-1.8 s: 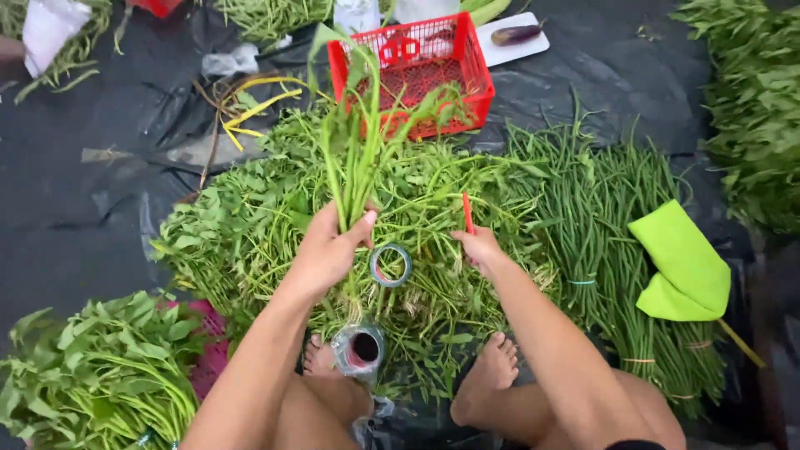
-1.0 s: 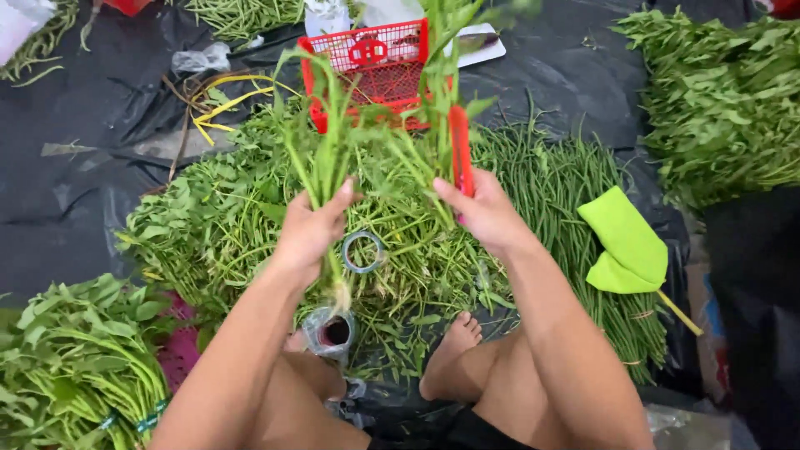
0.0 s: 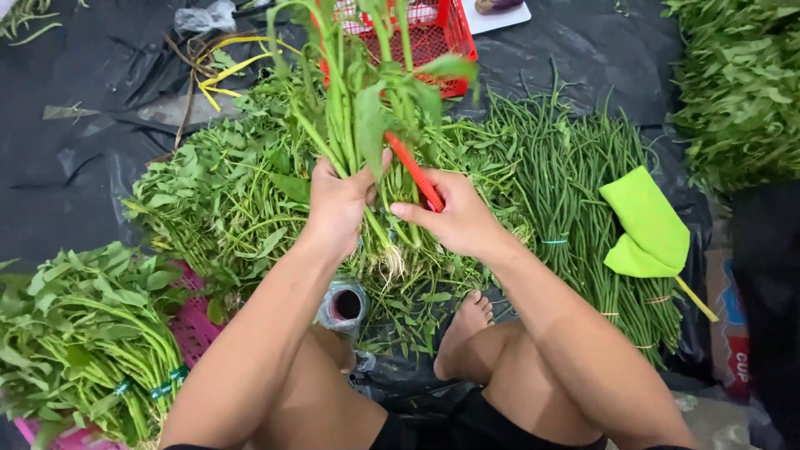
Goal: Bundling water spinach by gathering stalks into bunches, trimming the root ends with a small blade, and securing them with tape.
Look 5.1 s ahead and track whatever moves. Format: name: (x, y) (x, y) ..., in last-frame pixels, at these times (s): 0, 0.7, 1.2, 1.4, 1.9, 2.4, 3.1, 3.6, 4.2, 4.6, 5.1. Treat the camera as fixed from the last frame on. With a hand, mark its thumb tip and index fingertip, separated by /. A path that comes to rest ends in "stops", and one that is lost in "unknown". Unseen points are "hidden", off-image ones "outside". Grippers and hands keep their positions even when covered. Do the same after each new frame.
bunch of water spinach: (345, 135) (336, 127) (326, 119) (325, 118) (388, 154) (400, 145) (396, 146) (397, 142) (394, 150) (390, 154) (370, 148)
small bunch of water spinach: (400, 135) (409, 130) (471, 112) (483, 112) (485, 108) (445, 121) (435, 125) (430, 122) (433, 126) (444, 120) (467, 122)
red utility knife: (415, 172) (429, 145) (504, 112) (517, 107) (523, 109) (474, 125) (451, 134) (442, 137) (441, 139) (457, 127) (484, 117)
left hand: (390, 154)/(370, 160) (371, 143)/(365, 150) (361, 138)/(356, 129) (358, 136)/(355, 131) (405, 182)/(403, 187) (420, 152)/(420, 162) (417, 157)/(424, 163) (418, 164)/(410, 158) (413, 187)/(408, 167) (399, 186)/(399, 167) (391, 167)/(388, 159)
right hand: (399, 211)/(419, 211) (391, 183)/(414, 185) (455, 142)/(465, 138) (469, 137)/(479, 126) (466, 133)/(481, 132) (426, 149)/(435, 148) (418, 161)/(428, 160) (428, 153)/(426, 164) (416, 174)/(426, 159) (437, 156)/(442, 137) (452, 147)/(467, 117)

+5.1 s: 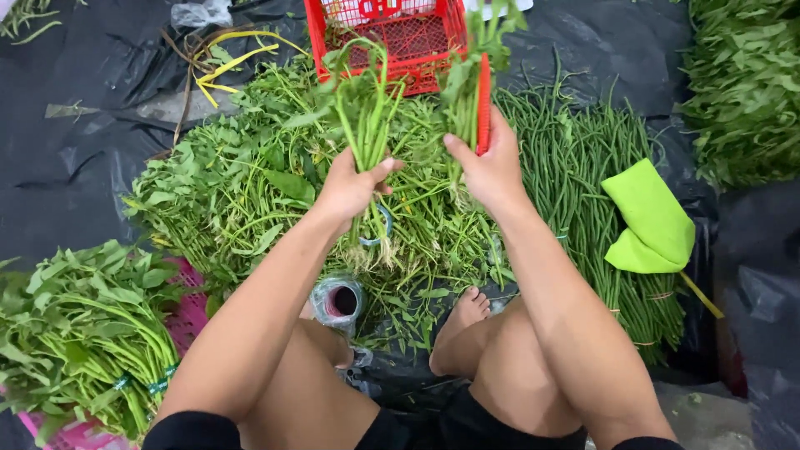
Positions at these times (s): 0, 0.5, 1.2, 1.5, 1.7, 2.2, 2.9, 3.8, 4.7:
bunch of water spinach: (368, 140) (370, 140) (373, 126) (393, 132) (401, 135) (402, 136) (402, 137) (386, 132) (373, 131)
small bunch of water spinach: (465, 112) (426, 128) (426, 140) (440, 158) (449, 156) (446, 158) (442, 166) (440, 161) (510, 129)
red utility knife: (482, 108) (442, 129) (436, 150) (450, 166) (464, 161) (458, 162) (453, 165) (458, 156) (539, 127)
left hand: (389, 159)/(386, 151) (393, 153)/(391, 148) (400, 151)/(388, 133) (416, 166)/(408, 145) (424, 169)/(415, 151) (422, 172)/(416, 155) (418, 172)/(414, 154) (410, 164)/(407, 148) (402, 162)/(397, 141)
right hand: (450, 138)/(465, 107) (421, 166)/(424, 142) (426, 167)/(438, 179) (440, 187)/(451, 195) (445, 192)/(463, 196) (439, 194)/(450, 193) (430, 199)/(451, 201) (421, 196)/(434, 179) (483, 146)/(501, 137)

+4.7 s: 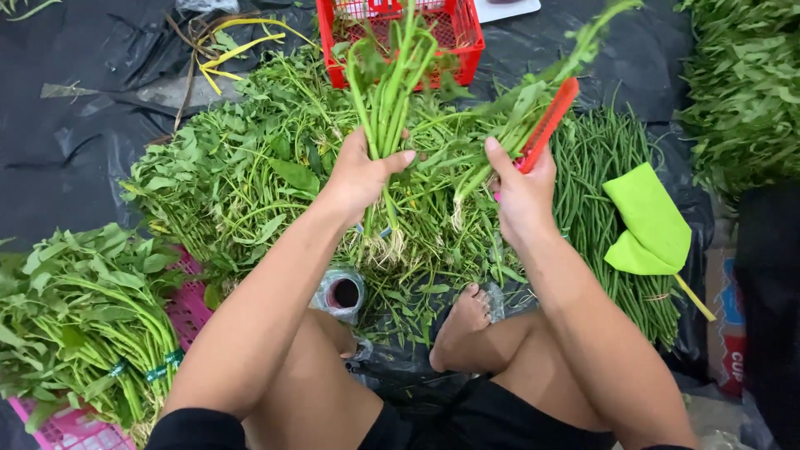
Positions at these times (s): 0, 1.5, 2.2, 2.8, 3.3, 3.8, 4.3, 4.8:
bunch of water spinach: (382, 125) (367, 128) (415, 144) (410, 140) (423, 142) (420, 144) (427, 147) (439, 153)
small bunch of water spinach: (519, 127) (536, 124) (473, 137) (483, 135) hidden hidden hidden hidden
red utility knife: (548, 126) (575, 120) (501, 123) (515, 120) (476, 128) (466, 127) (488, 126) (506, 128)
left hand: (410, 158)/(405, 137) (381, 154)/(377, 153) (446, 178)/(437, 170) (437, 167)/(430, 159) (440, 153)/(438, 165) (443, 149)/(438, 155) (436, 166)/(436, 153) (437, 188)/(445, 180)
right hand: (491, 144)/(508, 135) (500, 136)/(531, 127) (431, 155)/(456, 147) (461, 141)/(472, 141) (437, 144)/(442, 148) (444, 147)/(441, 159) (450, 155)/(460, 149) (449, 170)/(475, 146)

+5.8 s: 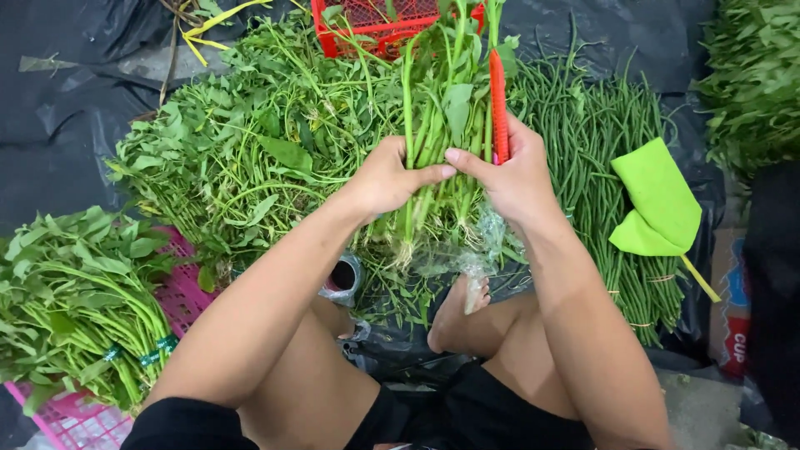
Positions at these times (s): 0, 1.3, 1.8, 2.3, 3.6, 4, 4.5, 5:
bunch of water spinach: (440, 135) (427, 122) (431, 134) (416, 123) (405, 115) (403, 114) (401, 113) (413, 112)
red utility knife: (499, 108) (471, 117) (474, 116) (492, 100) (418, 147) (422, 146) (438, 129) (485, 108)
left hand: (445, 172)/(445, 164) (440, 146)/(432, 132) (473, 172)/(442, 150) (448, 132)/(436, 140) (427, 104)/(415, 132) (423, 118)/(418, 134) (428, 111)/(421, 134) (442, 121)/(432, 143)
right hand: (447, 154)/(468, 126) (445, 146)/(453, 164) (458, 131)/(469, 166) (474, 115)/(471, 130) (409, 189)/(423, 166) (408, 180)/(418, 168) (410, 165)/(421, 152) (445, 139)/(450, 127)

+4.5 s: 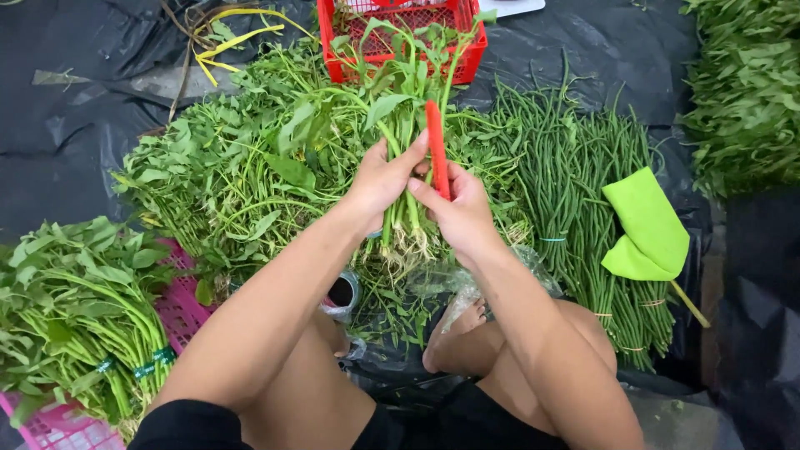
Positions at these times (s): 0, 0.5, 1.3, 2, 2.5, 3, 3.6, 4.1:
bunch of water spinach: (402, 135) (415, 135) (404, 126) (405, 118) (405, 117) (405, 121) (390, 128) (374, 124)
red utility knife: (438, 151) (482, 133) (467, 138) (467, 134) (446, 141) (451, 137) (456, 144) (451, 165)
left hand: (428, 135)/(421, 156) (441, 144)/(431, 164) (410, 129)/(418, 128) (443, 127)/(410, 121) (421, 119)/(418, 120) (433, 130)/(424, 128) (410, 123)/(417, 131) (384, 108)/(394, 126)
right hand: (410, 184)/(420, 172) (444, 160)/(448, 149) (424, 173)/(435, 164) (425, 171)/(447, 154) (416, 170)/(428, 158) (424, 163)/(430, 157) (426, 172)/(437, 170) (418, 213)/(433, 185)

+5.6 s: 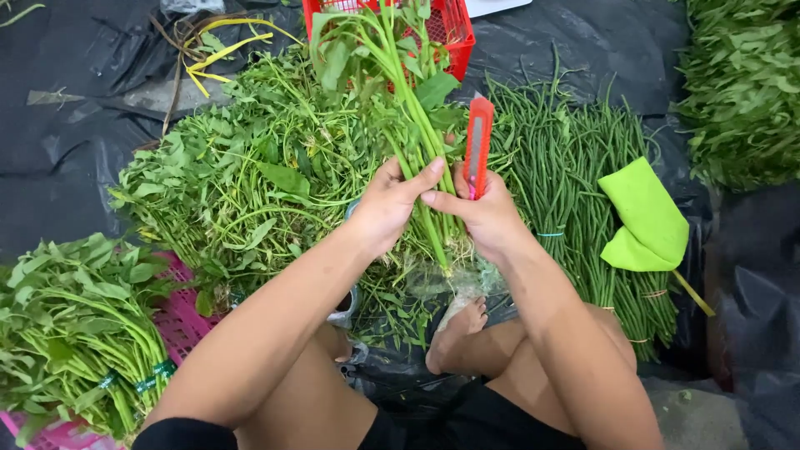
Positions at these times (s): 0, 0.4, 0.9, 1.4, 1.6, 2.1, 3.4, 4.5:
bunch of water spinach: (410, 140) (411, 138) (414, 146) (412, 154) (401, 161) (397, 175) (396, 211) (385, 214)
red utility knife: (478, 148) (480, 147) (479, 151) (476, 153) (462, 162) (451, 165) (432, 205) (450, 198)
left hand: (442, 157)/(439, 162) (452, 165)/(443, 174) (445, 186)/(441, 188) (413, 211)/(379, 139) (411, 217)/(373, 123) (390, 212)/(371, 120) (390, 226)/(391, 192) (414, 246)/(407, 206)
right hand: (428, 200)/(474, 202) (428, 200)/(475, 199) (429, 200)/(477, 201) (433, 207)/(478, 202) (427, 216)/(468, 208) (420, 225)/(459, 212) (436, 244)/(469, 238) (431, 221)/(472, 214)

